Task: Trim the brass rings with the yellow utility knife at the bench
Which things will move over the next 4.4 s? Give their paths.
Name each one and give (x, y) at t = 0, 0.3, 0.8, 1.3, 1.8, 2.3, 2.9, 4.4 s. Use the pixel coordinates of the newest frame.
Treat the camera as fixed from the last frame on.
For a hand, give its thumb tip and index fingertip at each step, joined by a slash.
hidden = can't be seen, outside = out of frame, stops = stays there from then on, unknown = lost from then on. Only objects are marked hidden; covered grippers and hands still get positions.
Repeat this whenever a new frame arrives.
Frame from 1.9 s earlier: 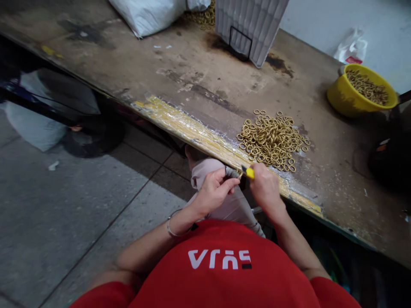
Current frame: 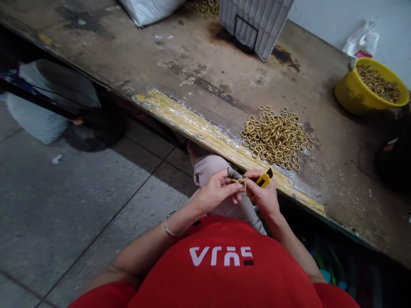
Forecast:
yellow utility knife: (263, 181) (264, 182) (251, 187) (248, 184) (268, 187) (267, 196) (270, 189) (257, 153)
left hand: (245, 185)/(241, 184) (243, 185)/(241, 185) (243, 184)/(240, 186) (239, 189)/(238, 191) (242, 185)/(242, 185) (241, 178)/(241, 179) (246, 187)/(243, 190) (248, 196)/(237, 196)
right hand: (244, 179)/(245, 178) (245, 177)/(244, 182) (248, 181)/(241, 176) (256, 175)/(250, 173) (248, 184)/(244, 183) (247, 191)/(244, 188) (253, 183)/(249, 185) (262, 155)/(257, 153)

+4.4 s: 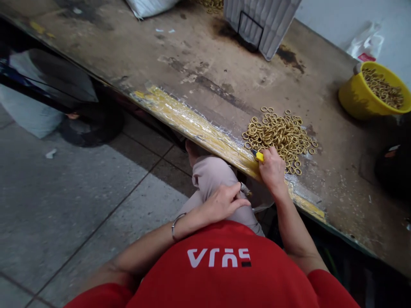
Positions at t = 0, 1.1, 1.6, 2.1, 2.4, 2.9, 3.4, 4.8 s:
yellow utility knife: (259, 156) (269, 192) (251, 193) (265, 168) (258, 162) (259, 190) (255, 193) (276, 171)
left hand: (249, 201)/(238, 201) (247, 194)/(244, 197) (247, 196)/(246, 196) (245, 203)/(244, 204) (246, 198)/(234, 199) (240, 188)/(244, 188) (241, 190)/(239, 192) (241, 180)/(238, 182)
right hand: (264, 158)/(259, 156) (252, 188)/(248, 187) (253, 192)/(245, 189) (267, 171)/(262, 166) (261, 165)/(257, 163) (249, 182)/(249, 188) (249, 189)/(245, 189) (262, 166)/(261, 168)

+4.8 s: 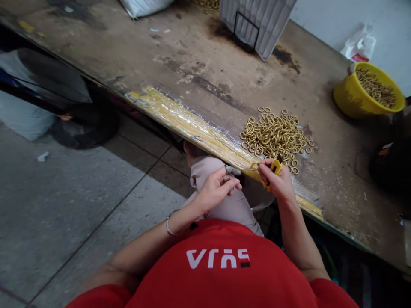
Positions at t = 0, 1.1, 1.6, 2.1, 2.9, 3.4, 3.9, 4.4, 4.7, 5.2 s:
yellow utility knife: (274, 170) (247, 190) (262, 174) (262, 189) (256, 196) (248, 195) (260, 156) (261, 175) (259, 182) (247, 190)
brass ring: (255, 167) (242, 181) (236, 190) (240, 190) (242, 188) (241, 189) (244, 188) hidden hidden hidden
brass ring: hidden hidden hidden hidden hidden hidden hidden (245, 174) (243, 184) (240, 182)
left hand: (239, 180)/(236, 182) (240, 190)/(238, 193) (233, 199)/(231, 202) (239, 201)/(237, 193) (242, 194)/(239, 194) (243, 203)/(241, 200) (246, 198)/(240, 199) (239, 184)/(239, 177) (242, 191)/(237, 188) (239, 190)/(240, 190)
right hand: (260, 165)/(258, 167) (248, 186)/(241, 183) (254, 173)/(251, 178) (245, 186)/(243, 183) (247, 190)/(242, 189) (254, 187)/(247, 187) (267, 157)/(261, 155) (248, 168)/(249, 173) (244, 176)/(245, 178) (248, 190)/(241, 185)

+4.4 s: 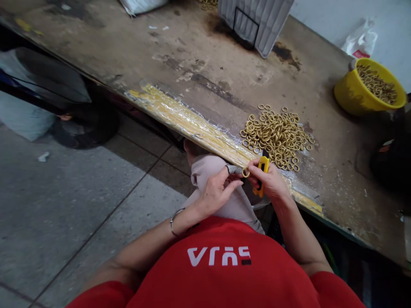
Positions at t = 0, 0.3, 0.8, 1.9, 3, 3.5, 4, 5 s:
yellow utility knife: (262, 173) (260, 179) (248, 187) (265, 159) (248, 176) (252, 146) (257, 169) (244, 147)
brass ring: (246, 172) (244, 181) (241, 179) hidden hidden hidden hidden hidden
brass ring: hidden hidden hidden (251, 158) (240, 182) hidden hidden hidden
brass ring: hidden hidden hidden hidden hidden hidden (239, 171) (246, 192)
left hand: (240, 182)/(240, 175) (243, 188)/(238, 185) (240, 187)/(241, 188) (239, 181)/(230, 185) (239, 192)/(234, 198) (247, 194)/(235, 195) (239, 174)/(239, 175) (245, 198)/(239, 198)
right hand: (248, 166)/(250, 170) (244, 174)/(246, 176) (249, 188)/(242, 182) (254, 158)/(255, 165) (257, 174)/(252, 173) (257, 147)/(252, 145) (244, 166)/(244, 172) (247, 148)/(247, 147)

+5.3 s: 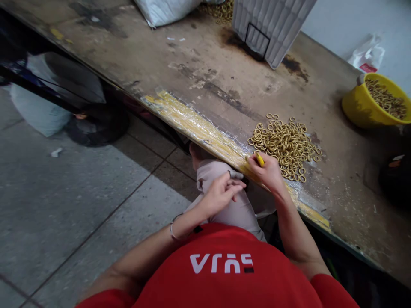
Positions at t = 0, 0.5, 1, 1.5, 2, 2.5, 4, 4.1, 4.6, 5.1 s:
yellow utility knife: (260, 160) (265, 189) (253, 195) (258, 160) (268, 172) (258, 187) (271, 188) (272, 186) (256, 190) (277, 168)
brass ring: (248, 159) (248, 184) (249, 187) (252, 202) hidden hidden hidden hidden hidden hidden
brass ring: hidden hidden hidden hidden (248, 172) (249, 181) hidden hidden hidden hidden
brass ring: hidden hidden hidden hidden hidden hidden (253, 181) (252, 183) (252, 183) (257, 191)
left hand: (244, 188)/(238, 187) (249, 189)/(247, 190) (249, 195)/(245, 201) (254, 208)/(242, 214) (246, 178)/(244, 179) (252, 186)/(248, 189) (256, 185)/(252, 186) (256, 188)/(250, 189) (253, 193)/(246, 200) (255, 198)/(249, 199)
right hand: (250, 159)/(250, 165) (253, 182)/(249, 184) (256, 194)/(249, 191) (262, 162)/(260, 160) (255, 166)/(254, 173) (255, 185)/(249, 184) (258, 180)/(255, 183) (257, 183)/(254, 186) (264, 187)/(257, 185) (280, 170)/(277, 168)

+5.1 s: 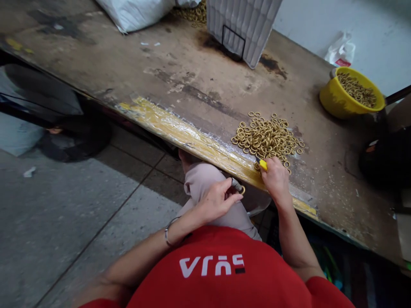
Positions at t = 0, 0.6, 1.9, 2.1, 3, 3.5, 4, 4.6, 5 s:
yellow utility knife: (263, 164) (271, 162) (257, 183) (254, 185) (259, 170) (254, 185) (256, 186) (255, 192) (251, 194)
linked brass rings: hidden (257, 162) (238, 183) (236, 182) (231, 190) (235, 187) (234, 191) (236, 191) (228, 187)
left hand: (240, 196)/(234, 198) (237, 194)/(232, 196) (237, 186)/(235, 186) (236, 187)/(235, 187) (227, 201)/(224, 204) (231, 196)/(229, 190) (233, 189)/(231, 193) (237, 195)/(238, 190) (230, 190)/(229, 193)
right hand: (265, 166)/(263, 164) (262, 161)/(258, 160) (240, 181)/(237, 179) (242, 182)/(236, 180) (246, 169)/(245, 176) (238, 181)/(237, 178) (236, 183)/(235, 187) (238, 186)/(234, 188) (242, 190)/(236, 190)

